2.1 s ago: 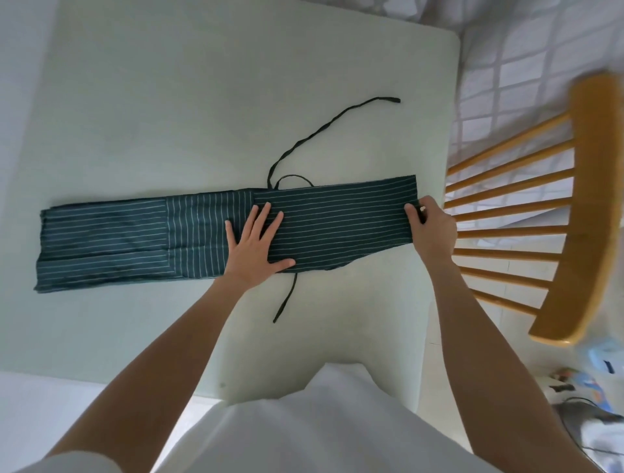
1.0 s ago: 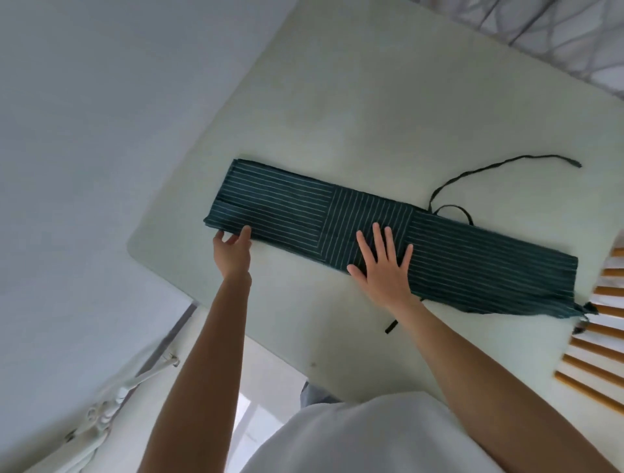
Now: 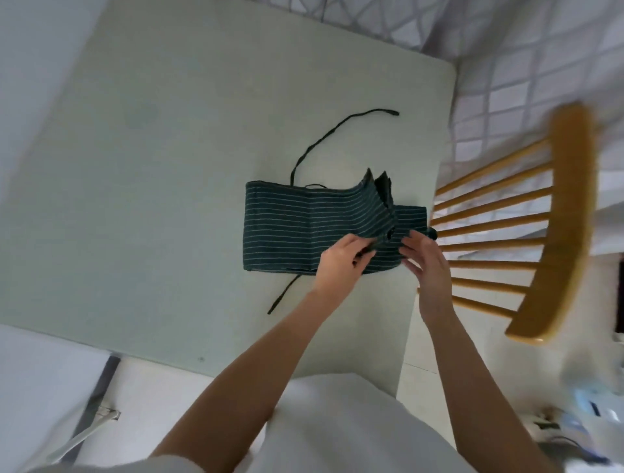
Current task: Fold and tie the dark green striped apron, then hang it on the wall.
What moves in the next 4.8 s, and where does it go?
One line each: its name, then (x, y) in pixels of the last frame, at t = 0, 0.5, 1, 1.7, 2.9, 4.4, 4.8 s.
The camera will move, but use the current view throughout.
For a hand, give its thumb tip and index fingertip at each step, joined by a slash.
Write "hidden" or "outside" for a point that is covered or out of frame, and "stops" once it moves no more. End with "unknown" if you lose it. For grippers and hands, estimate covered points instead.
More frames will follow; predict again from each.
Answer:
dark green striped apron: (327, 226) (335, 234) (350, 237) (347, 229) (362, 201) (375, 185) (366, 191)
left hand: (371, 250)/(371, 239) (268, 244)/(246, 227) (281, 244)/(264, 229) (271, 237)/(267, 227) (328, 185)/(336, 179) (353, 168)/(337, 162) (352, 156)/(336, 148)
right hand: (421, 239)/(407, 233) (394, 233)/(413, 228) (428, 237)/(435, 239) (351, 266)/(347, 247) (393, 243)/(392, 243) (411, 176)/(414, 181) (404, 191)/(410, 189)

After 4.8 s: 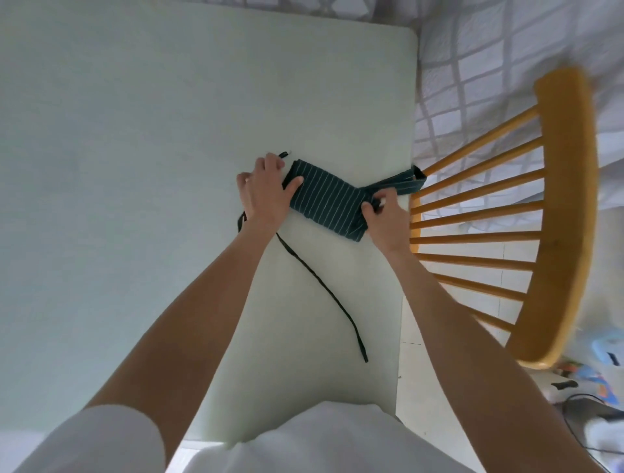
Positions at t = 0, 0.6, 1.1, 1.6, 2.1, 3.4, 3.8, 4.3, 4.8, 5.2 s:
dark green striped apron: (330, 200) (319, 250) (321, 249) (335, 261) (332, 285) (370, 269) (416, 248) (355, 337) (366, 317) (343, 302)
left hand: (299, 175)/(280, 167) (324, 278)/(313, 237) (319, 276)/(310, 231) (318, 280)/(316, 246) (320, 300)/(321, 272) (328, 297)/(329, 288) (328, 338)/(326, 329) (314, 316)/(341, 361) (308, 335)/(324, 350) (310, 291)/(310, 295)
right hand: (366, 202)/(374, 197) (339, 266)/(344, 251) (324, 265)/(328, 236) (343, 283)/(353, 245) (341, 298)/(346, 271) (379, 305)/(374, 282) (410, 269)/(429, 245) (370, 390)/(348, 326) (385, 377)/(373, 318) (347, 306)/(361, 284)

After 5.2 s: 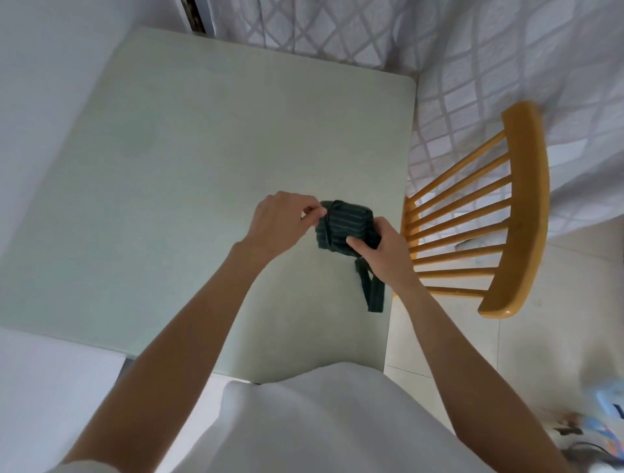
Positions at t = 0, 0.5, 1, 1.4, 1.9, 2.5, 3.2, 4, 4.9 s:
dark green striped apron: (345, 227) (310, 203) (324, 202) (329, 204) (327, 202) (323, 205) (318, 210) (307, 221) (307, 226)
left hand: (322, 207)/(321, 216) (293, 208)/(298, 198) (307, 211)/(308, 205) (298, 240)/(293, 235) (290, 212)/(289, 215) (306, 222)/(305, 220) (303, 224)/(305, 221) (288, 238)/(282, 248) (294, 272)/(302, 264)
right hand: (348, 234)/(360, 224) (302, 208)/(323, 198) (315, 204)/(309, 199) (328, 234)/(315, 228) (301, 214)/(302, 213) (317, 216)/(308, 214) (314, 225)/(308, 223) (303, 219)/(298, 218) (349, 275)/(339, 263)

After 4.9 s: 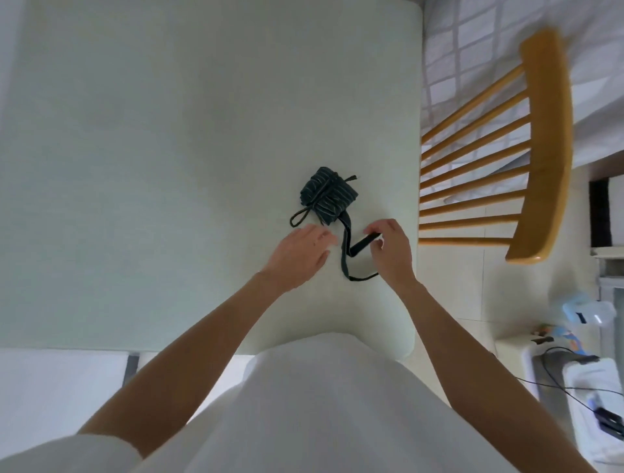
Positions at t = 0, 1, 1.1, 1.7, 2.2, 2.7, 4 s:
dark green striped apron: (328, 195) (364, 302) (364, 319) outside hidden hidden hidden
left hand: (324, 248)/(331, 238) (330, 285)/(325, 282) (315, 273)/(308, 271) unknown
right hand: (378, 243)/(367, 232) (366, 266)/(362, 255) (345, 266)/(332, 224) unknown

